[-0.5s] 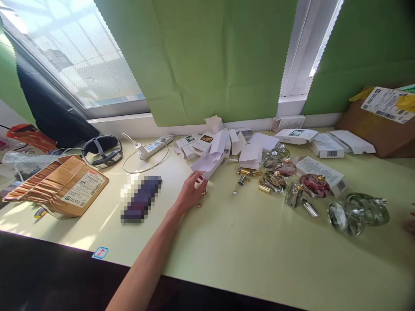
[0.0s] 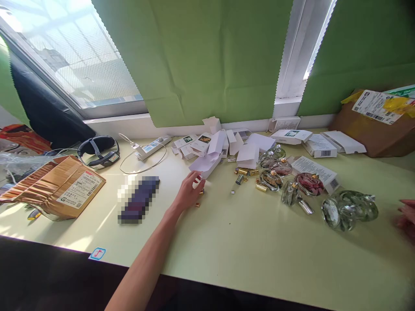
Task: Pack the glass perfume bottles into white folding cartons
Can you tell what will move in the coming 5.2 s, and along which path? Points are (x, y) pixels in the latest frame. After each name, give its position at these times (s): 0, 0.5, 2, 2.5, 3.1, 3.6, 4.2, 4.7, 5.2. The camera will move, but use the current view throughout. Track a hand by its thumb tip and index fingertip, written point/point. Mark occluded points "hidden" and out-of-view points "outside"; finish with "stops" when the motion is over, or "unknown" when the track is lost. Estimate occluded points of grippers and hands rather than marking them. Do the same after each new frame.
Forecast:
white carton with jasmine picture: (320, 146) (320, 146) hidden (279, 154) (248, 159) (249, 158) (248, 155) (249, 158) (249, 152)
left hand: (205, 180)/(206, 175) (244, 190)/(247, 176) (253, 179)/(253, 173) (249, 139)/(251, 127) (235, 144)/(236, 140) (235, 140)/(232, 141) (231, 137)/(230, 139) (234, 140)/(236, 141) (232, 137)/(233, 139)

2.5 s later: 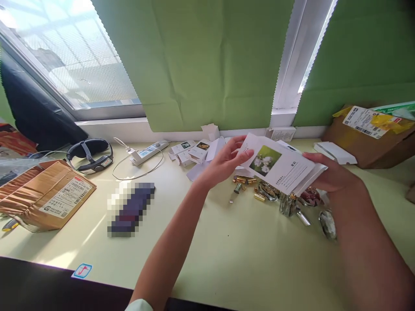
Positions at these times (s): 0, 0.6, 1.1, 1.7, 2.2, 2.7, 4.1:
white carton with jasmine picture: (279, 166) (248, 170) (250, 169) (249, 165) (249, 168) (249, 162) (250, 174)
left hand: (251, 151)/(252, 139) (236, 154)/(236, 150) (236, 151)/(233, 151) (232, 148)/(230, 150) (236, 151)/(237, 152) (232, 148)/(234, 149) (236, 155)/(241, 158)
right hand: (296, 156)/(288, 169) (275, 187)/(258, 156) (273, 184)/(257, 152) (271, 172)/(256, 148) (270, 175)/(253, 150) (265, 184)/(252, 148) (269, 187)/(250, 160)

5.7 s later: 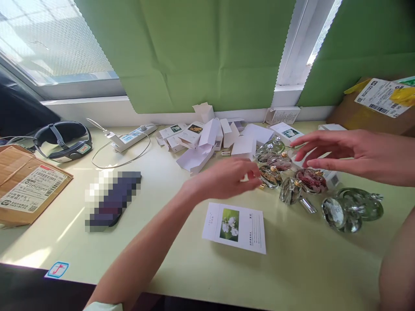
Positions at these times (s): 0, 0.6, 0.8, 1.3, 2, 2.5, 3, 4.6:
round greenish glass perfume bottle: (275, 146) (275, 146) (275, 146) (275, 146) (275, 146) hidden hidden (307, 114)
round clear glass perfume bottle: (265, 155) (265, 155) (265, 155) (265, 155) (259, 152) (261, 158) (265, 163) (252, 149)
left hand: (264, 183)/(259, 182) (304, 227)/(305, 202) (298, 219)/(300, 201) (274, 208)/(282, 201) (262, 151)/(255, 147) (259, 145)/(258, 148) (262, 154)/(256, 153) (246, 160)/(240, 155)

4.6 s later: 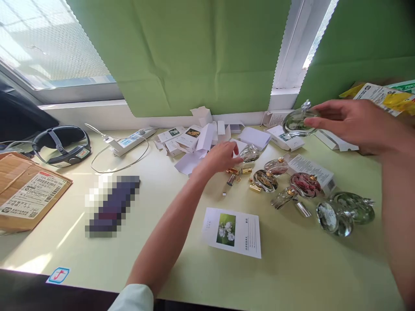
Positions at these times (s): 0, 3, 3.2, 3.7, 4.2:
white carton with jasmine picture: (232, 232) (222, 221) (242, 237) (226, 229) (224, 181)
plain white cardboard insert: (242, 153) (242, 153) (242, 153) (223, 153) (233, 115)
round greenish glass perfume bottle: (300, 122) (342, 159) stops
left hand: (242, 164)/(237, 159) (257, 261)/(265, 231) (264, 249)/(256, 229) (258, 232)/(248, 216) (241, 162)/(248, 156)

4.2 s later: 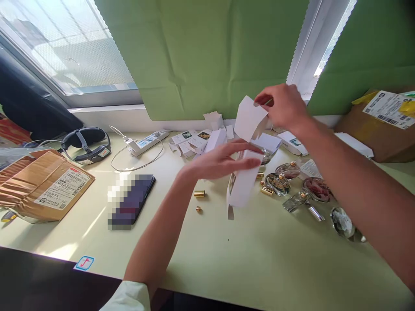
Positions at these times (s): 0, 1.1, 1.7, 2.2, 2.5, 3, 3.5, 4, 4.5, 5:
white carton with jasmine picture: (243, 180) (253, 218) (253, 218) (253, 218) (253, 218) (253, 218) (262, 198) (257, 188) (266, 197) (262, 194)
plain white cardboard insert: (250, 119) (286, 171) (266, 153) (276, 155) (275, 169) (278, 161) (282, 153) (286, 145) (281, 150) (283, 154)
left hand: (261, 162)/(265, 158) (273, 174)/(274, 161) (257, 159)/(262, 147) (274, 165)/(272, 137) (268, 164)/(277, 162) (262, 192)/(260, 180) (261, 193)/(257, 186) (253, 185)/(255, 163) (258, 193)/(267, 167) (258, 189)/(260, 161)
right hand: (257, 106)/(253, 105) (285, 156)/(272, 146) (279, 163)/(269, 151) (279, 163)/(271, 128) (287, 178)/(267, 145) unknown

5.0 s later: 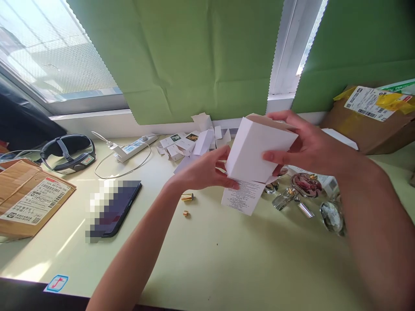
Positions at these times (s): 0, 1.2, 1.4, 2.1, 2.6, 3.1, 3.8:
white carton with jasmine picture: (243, 194) (237, 189) stops
plain white cardboard insert: (259, 150) (237, 166) (239, 167) (239, 165) (238, 165) (238, 172) (238, 171)
left hand: (241, 189)/(243, 160) (231, 183)/(235, 172) (230, 181)/(231, 170) (225, 166)/(224, 161) (226, 171)/(225, 160) (227, 176)/(228, 163) (227, 180)/(234, 172)
right hand: (267, 160)/(260, 123) (240, 177)/(234, 161) (240, 175)/(236, 165) (244, 156)/(243, 160) (246, 161)/(246, 165) (244, 166)/(246, 171) (244, 175)/(247, 168)

